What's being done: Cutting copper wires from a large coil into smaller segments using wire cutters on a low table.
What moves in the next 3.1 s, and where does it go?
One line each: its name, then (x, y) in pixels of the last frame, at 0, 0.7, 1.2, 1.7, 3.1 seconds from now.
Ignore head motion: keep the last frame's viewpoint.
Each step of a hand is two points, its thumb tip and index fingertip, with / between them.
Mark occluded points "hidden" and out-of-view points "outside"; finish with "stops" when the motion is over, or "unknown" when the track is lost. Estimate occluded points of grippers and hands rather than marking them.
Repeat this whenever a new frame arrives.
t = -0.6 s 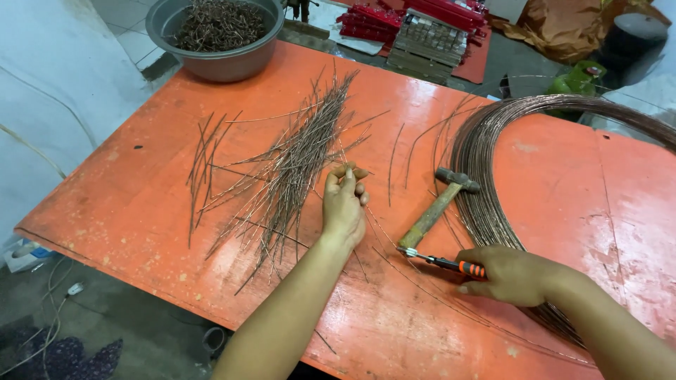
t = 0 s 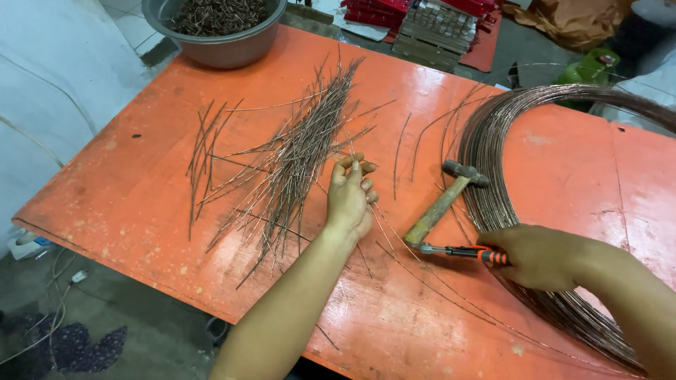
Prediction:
orange and black wire cutters: (461, 251) (464, 246) (453, 248) (447, 248) (442, 258)
single copper wire strand: (372, 205) (373, 202) (374, 198) (376, 198) (358, 184)
right hand: (506, 269)/(496, 267) (507, 253)/(488, 244) (504, 250)/(475, 236) (496, 240)/(486, 242) (455, 289)/(469, 251)

